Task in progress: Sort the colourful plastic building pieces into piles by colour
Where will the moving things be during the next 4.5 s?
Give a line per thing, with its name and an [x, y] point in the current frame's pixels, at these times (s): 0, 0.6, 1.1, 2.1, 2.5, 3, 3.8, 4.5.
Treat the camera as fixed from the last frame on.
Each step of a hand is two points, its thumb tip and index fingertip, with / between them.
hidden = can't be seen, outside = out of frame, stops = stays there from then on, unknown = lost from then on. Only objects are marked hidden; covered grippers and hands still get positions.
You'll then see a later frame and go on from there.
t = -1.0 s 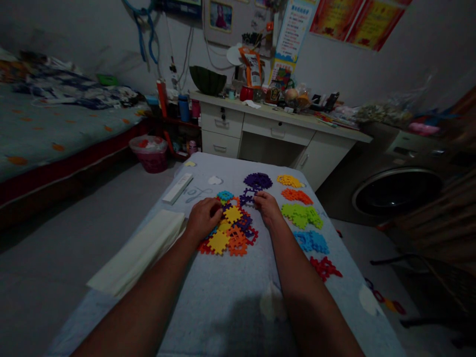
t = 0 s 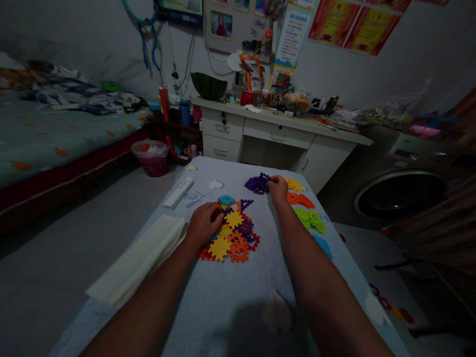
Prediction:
purple openwork building piece: [245, 204] [245, 204] [245, 204] [253, 195] [261, 197] hidden hidden hidden
right hand: [269, 183]/[269, 180] [266, 185]/[262, 181] [260, 195]/[255, 192] [258, 195]/[257, 196] [260, 195]/[263, 191] unknown

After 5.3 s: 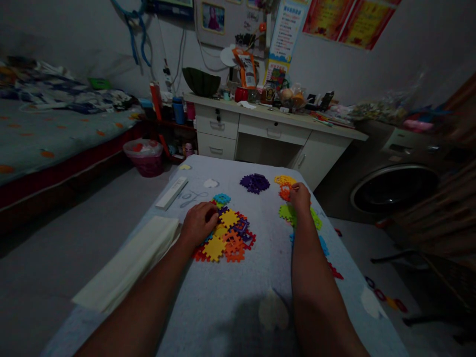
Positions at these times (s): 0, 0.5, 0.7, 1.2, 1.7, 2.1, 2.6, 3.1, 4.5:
light blue building piece: [222, 199] [222, 199] [222, 199] [222, 199] [224, 200] [230, 196] [287, 186] [291, 195] [289, 198]
solid yellow building piece: [230, 218] [230, 218] [230, 218] [230, 218] [230, 218] [230, 218] [230, 218] [230, 218] [234, 209]

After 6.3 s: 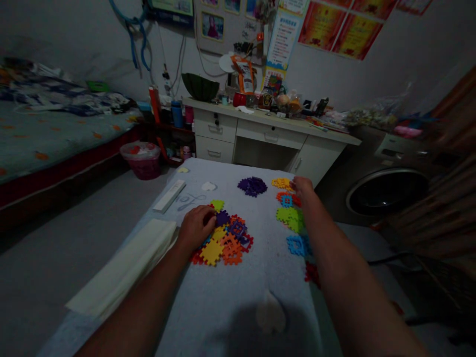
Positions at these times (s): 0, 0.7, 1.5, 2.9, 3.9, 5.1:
purple openwork building piece: [239, 229] [241, 230] [253, 205] hidden hidden hidden
lime green building piece: [217, 205] [217, 205] [217, 205] [217, 205] [264, 202] [285, 215]
left hand: [214, 218]/[215, 215] [214, 218]/[216, 215] [214, 218]/[216, 215] [204, 215]/[207, 200] [209, 217]/[214, 213] [210, 218]/[215, 213]
right hand: [290, 179]/[291, 175] [244, 227]/[241, 222] [256, 203]/[255, 199] [225, 205]/[220, 200] [266, 200]/[268, 198] [293, 200]/[289, 194]

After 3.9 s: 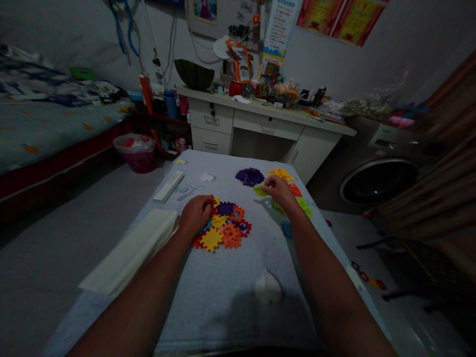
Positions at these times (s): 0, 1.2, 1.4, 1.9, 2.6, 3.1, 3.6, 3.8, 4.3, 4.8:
light blue building piece: hidden [284, 189] [283, 190] [284, 189] [290, 227] stops
lime green building piece: [261, 190] [282, 203] hidden hidden hidden hidden hidden hidden hidden hidden
solid purple building piece: [225, 208] [225, 208] [225, 208] [225, 208] [225, 208] [225, 208] [225, 208] [224, 209] [237, 195] [244, 180]
left hand: [209, 206]/[214, 202] [210, 206]/[214, 202] [210, 206]/[214, 202] [210, 206]/[214, 202] [210, 207]/[214, 203] [210, 206]/[214, 202] [209, 203]/[214, 201] [209, 200]/[213, 200] [212, 201]/[214, 202] [206, 197]/[210, 199]
right hand: [263, 189]/[266, 187] [289, 190]/[286, 184] [287, 192]/[284, 186] [290, 189]/[291, 186] [295, 223]/[291, 221] [287, 191]/[282, 192] [232, 216]/[229, 202] [228, 216]/[225, 208] [240, 195]/[237, 194] [247, 183]/[246, 176]

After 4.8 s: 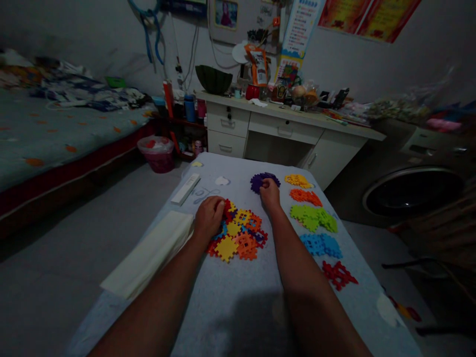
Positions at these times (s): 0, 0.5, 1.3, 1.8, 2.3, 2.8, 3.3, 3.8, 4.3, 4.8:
yellow openwork building piece: [242, 217] [242, 217] [244, 209] [265, 181] [296, 176] [292, 178] hidden hidden hidden hidden
red openwork building piece: [227, 208] [227, 208] [227, 208] [227, 208] [227, 208] [227, 208] [227, 208] [231, 208] [250, 193] [326, 251]
right hand: [263, 188]/[262, 181] [262, 189]/[259, 185] [249, 208]/[248, 206] [269, 180]/[266, 177] [298, 174]/[301, 170] [298, 177]/[296, 172] [252, 199]/[250, 196] [235, 213]/[232, 203] [258, 193]/[254, 191] [330, 246]/[328, 245]

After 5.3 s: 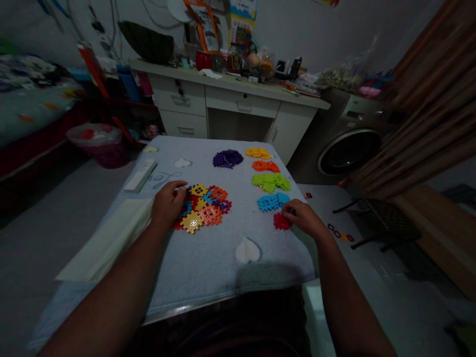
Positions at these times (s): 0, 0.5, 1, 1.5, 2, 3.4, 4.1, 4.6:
orange square-frame building piece: [219, 194] [219, 194] [219, 194] [241, 176] [258, 163] [256, 166] hidden hidden
orange openwork building piece: [210, 213] [210, 213] [210, 213] [210, 213] [210, 213] [223, 202] [259, 165] [256, 165]
left hand: [184, 189]/[186, 184] [186, 188]/[188, 186] [186, 189]/[189, 189] [187, 191]/[190, 188] [188, 192]/[191, 189] [202, 227]/[193, 202] stops
right hand: [287, 215]/[284, 214] [227, 202]/[226, 200] [221, 196]/[220, 196] [247, 171]/[245, 171] [263, 162]/[261, 162] [228, 209]/[224, 192] [263, 167]/[267, 160] [256, 166]/[257, 161]

